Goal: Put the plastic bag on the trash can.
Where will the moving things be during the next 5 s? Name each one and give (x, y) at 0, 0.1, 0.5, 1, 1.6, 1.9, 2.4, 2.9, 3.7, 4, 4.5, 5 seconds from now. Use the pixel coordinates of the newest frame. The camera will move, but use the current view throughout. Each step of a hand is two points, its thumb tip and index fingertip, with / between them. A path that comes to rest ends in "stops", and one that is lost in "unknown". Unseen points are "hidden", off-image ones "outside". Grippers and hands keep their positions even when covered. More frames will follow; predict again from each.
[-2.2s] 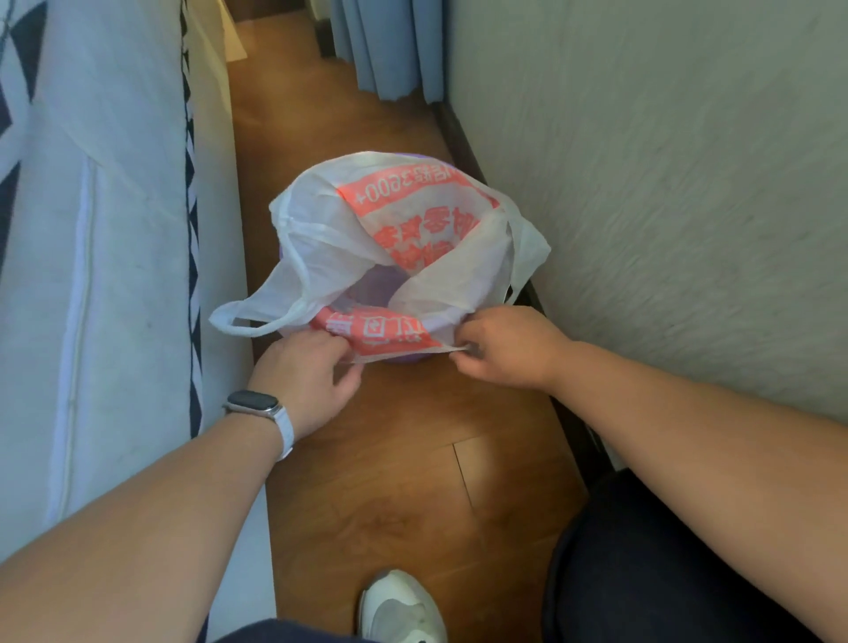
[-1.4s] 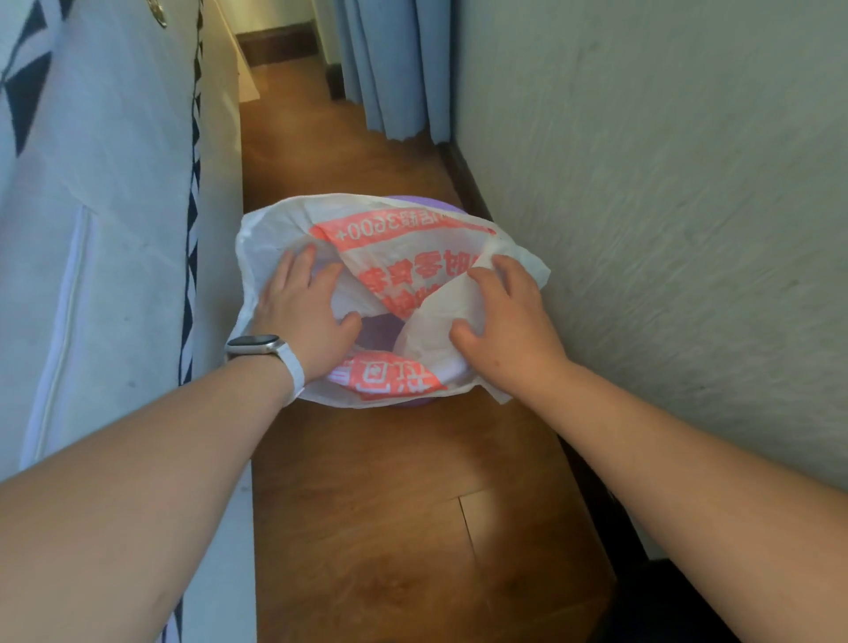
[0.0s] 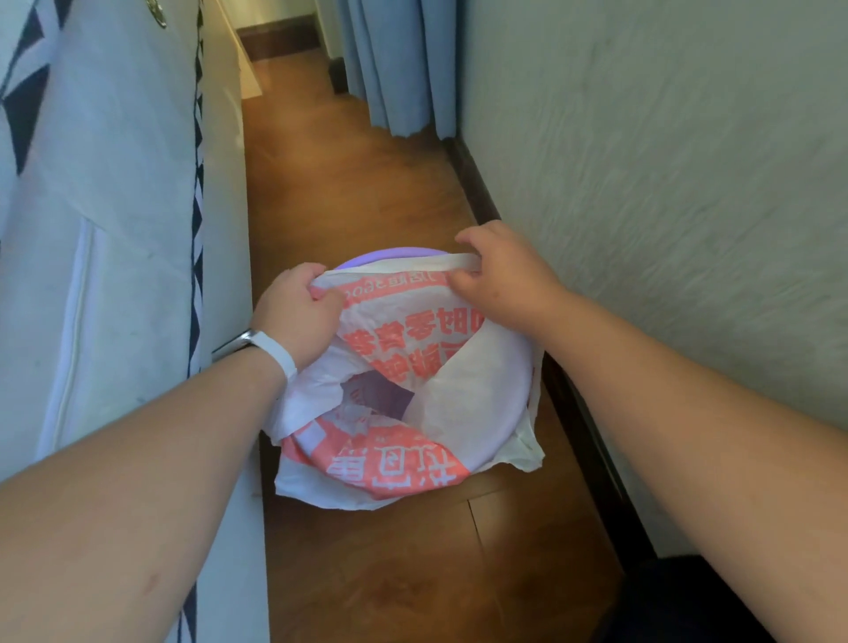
white plastic bag with red print: (408, 365) (410, 365) (403, 358) (407, 361) (413, 363) (414, 366) (398, 339) (411, 283) (401, 183) (394, 178) (402, 173) (391, 139)
purple perforated trash can: (387, 394) (387, 394) (382, 382) (385, 383) (390, 383) (391, 385) (379, 381) (452, 400) (407, 375) (420, 394) (404, 394) (403, 325)
left hand: (333, 288)/(334, 276) (329, 286)/(341, 278) (322, 246)/(320, 266) (318, 243)/(321, 266) (394, 289)/(384, 247) (392, 281)/(380, 253) (514, 422)/(502, 374) (411, 360)/(413, 346) (351, 172)/(363, 178) (398, 194)/(372, 188) (351, 149)/(325, 192) (393, 184)/(383, 189)
right hand: (453, 266)/(457, 236) (448, 267)/(449, 254) (441, 232)/(452, 252) (439, 239)/(446, 249) (464, 313)/(463, 265) (473, 306)/(477, 286) (479, 300)/(491, 307) (493, 263)/(509, 276) (416, 193)/(424, 164) (423, 177)/(436, 179) (453, 171)/(448, 160) (422, 179)/(453, 157)

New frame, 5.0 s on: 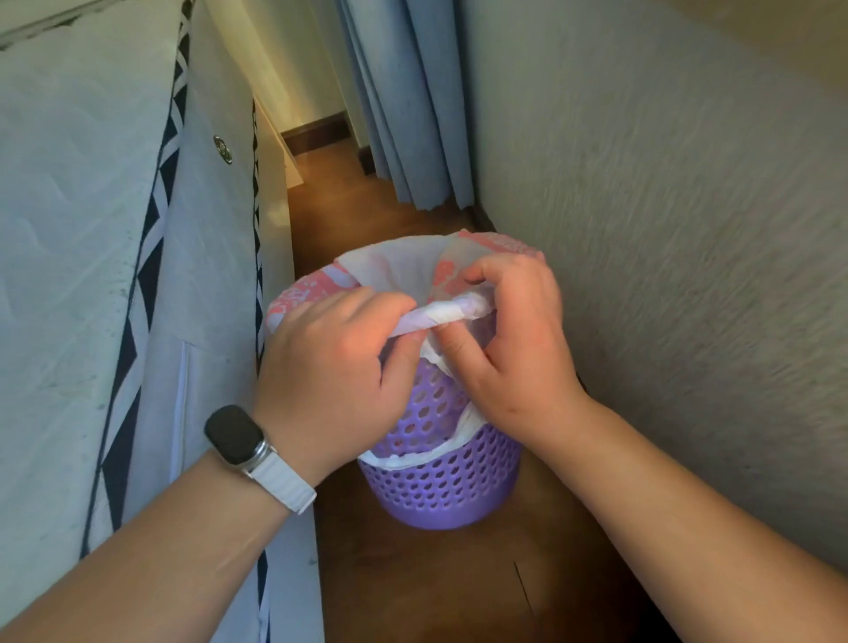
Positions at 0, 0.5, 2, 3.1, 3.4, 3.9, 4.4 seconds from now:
white plastic bag with red print: (411, 278) (423, 304) (432, 290) (432, 299) (415, 297) (427, 281) (423, 290)
purple perforated trash can: (431, 424) (445, 481) (448, 449) (421, 458) (397, 444) (424, 440) (409, 442)
left hand: (415, 318)/(408, 314) (377, 292)/(384, 307) (422, 302)/(415, 294) (422, 302)/(411, 307) (391, 303)/(381, 317) (371, 285)/(363, 309) (361, 287)/(354, 305)
right hand: (438, 308)/(462, 281) (459, 289)/(469, 273) (447, 291)/(465, 284) (425, 308)/(448, 298) (455, 296)/(450, 284) (498, 276)/(486, 257) (476, 307)/(469, 310)

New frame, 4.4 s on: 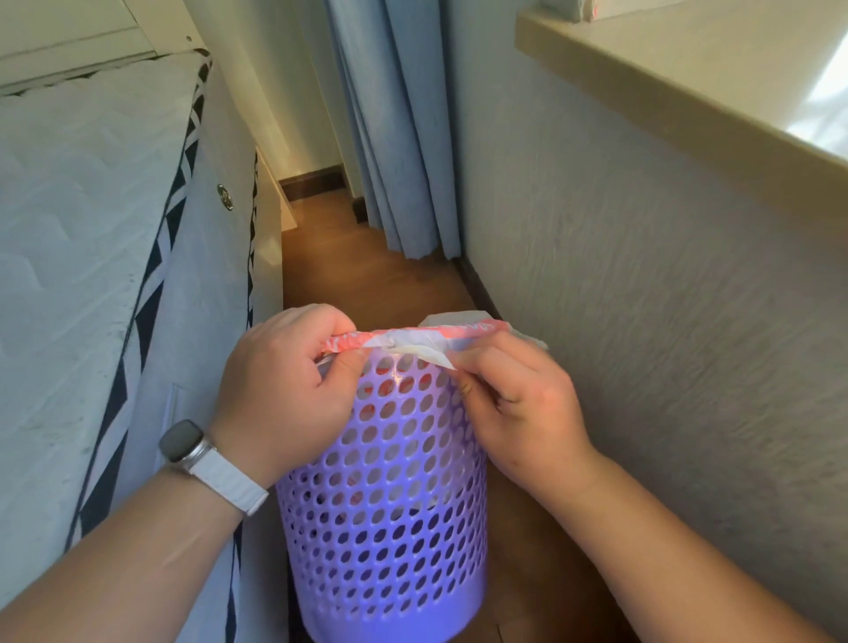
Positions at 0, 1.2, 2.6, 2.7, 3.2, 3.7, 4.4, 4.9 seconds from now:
white plastic bag with red print: (413, 341) (416, 345) (431, 332) (438, 333) (418, 333) (440, 336) (443, 340) (437, 348)
purple perforated trash can: (395, 491) (415, 500) (440, 485) (449, 489) (413, 484) (451, 486) (440, 483) (428, 504)
left hand: (356, 338)/(347, 353) (407, 354)/(338, 377) (379, 336)/(355, 363) (383, 341)/(366, 354) (379, 333)/(368, 352) (413, 357)/(406, 331) (368, 329)/(372, 348) (410, 350)/(412, 334)
right hand: (463, 358)/(456, 361) (464, 345)/(461, 312) (495, 322)/(494, 314) (496, 324)/(500, 321) (457, 340)/(465, 309) (479, 331)/(489, 328) (487, 326)/(498, 321) (438, 348)/(456, 338)

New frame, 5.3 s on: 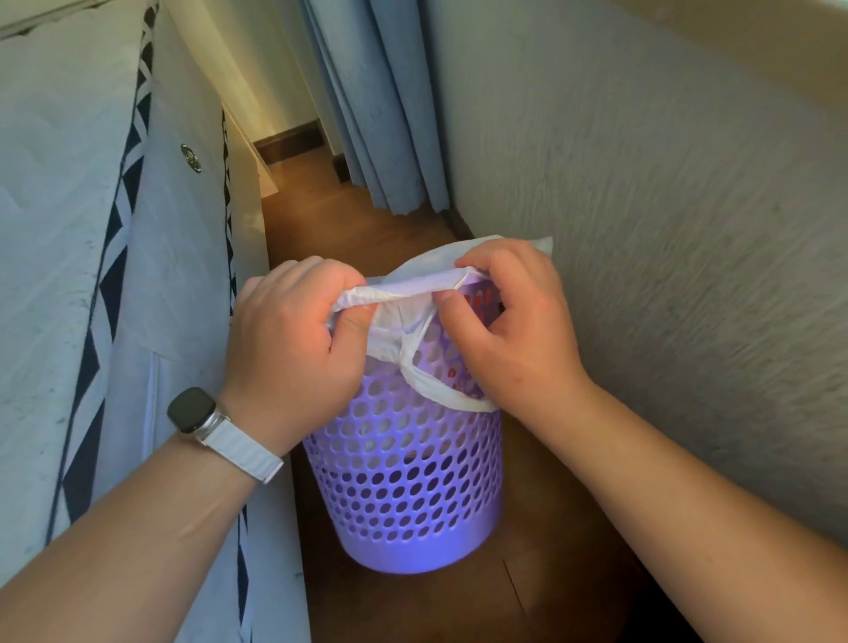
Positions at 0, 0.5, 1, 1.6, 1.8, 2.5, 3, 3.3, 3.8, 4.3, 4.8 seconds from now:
white plastic bag with red print: (408, 294) (424, 291) (410, 269) (417, 297) (415, 292) (426, 300) (413, 297) (414, 299) (396, 291) (425, 282) (414, 290)
purple perforated trash can: (411, 431) (444, 455) (422, 427) (406, 443) (407, 428) (426, 448) (414, 421) (442, 455) (408, 432) (443, 420) (425, 431)
left hand: (363, 280)/(354, 301) (407, 315)/(411, 301) (398, 298)/(375, 303) (402, 304)/(325, 352) (399, 306)/(324, 349) (403, 308)/(404, 292) (383, 297)/(382, 300) (405, 311)/(393, 296) (386, 290)/(375, 290) (370, 284)/(364, 285) (383, 290)/(378, 290)
right hand: (450, 284)/(459, 281) (429, 304)/(443, 280) (434, 307)/(422, 299) (453, 288)/(453, 245) (450, 295)/(445, 276) (421, 308)/(433, 270) (444, 297)/(448, 273) (451, 288)/(465, 290) (417, 300)/(436, 278) (468, 268)/(490, 268) (429, 295)/(447, 272)

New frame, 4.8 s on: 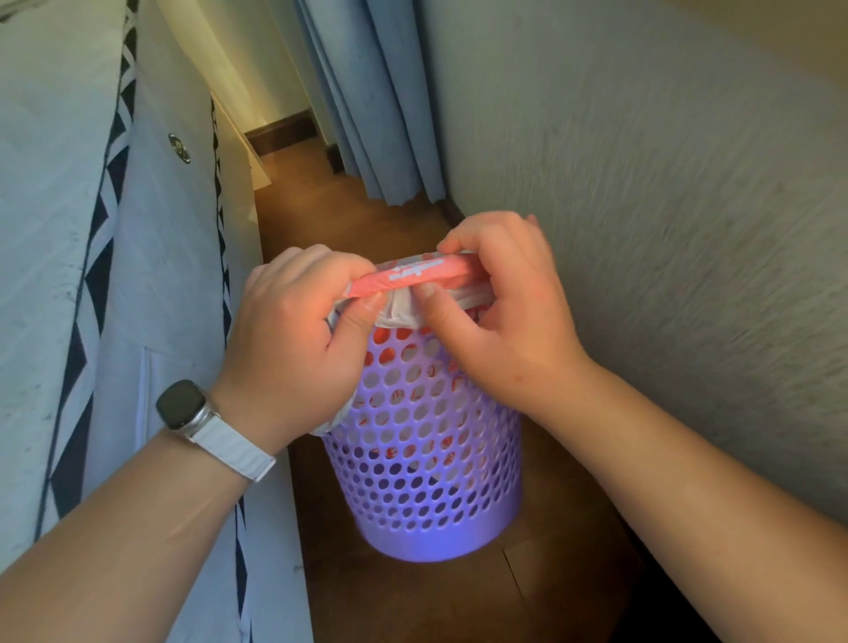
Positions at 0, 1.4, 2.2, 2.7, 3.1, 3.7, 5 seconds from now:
white plastic bag with red print: (408, 278) (416, 297) (420, 291) (438, 302) (424, 295) (437, 308) (357, 376)
purple perforated trash can: (421, 422) (431, 438) (416, 421) (443, 440) (431, 419) (462, 447) (349, 409)
left hand: (376, 279)/(371, 279) (377, 298)/(376, 293) (364, 288)/(365, 290) (421, 321)/(413, 300) (376, 301)/(366, 306) (415, 327)/(409, 300) (382, 475)/(383, 489)
right hand: (424, 283)/(441, 259) (465, 278)/(476, 282) (471, 283)/(473, 258) (436, 302)/(459, 297) (463, 297)/(471, 247) (458, 302)/(478, 294) (419, 445)/(434, 441)

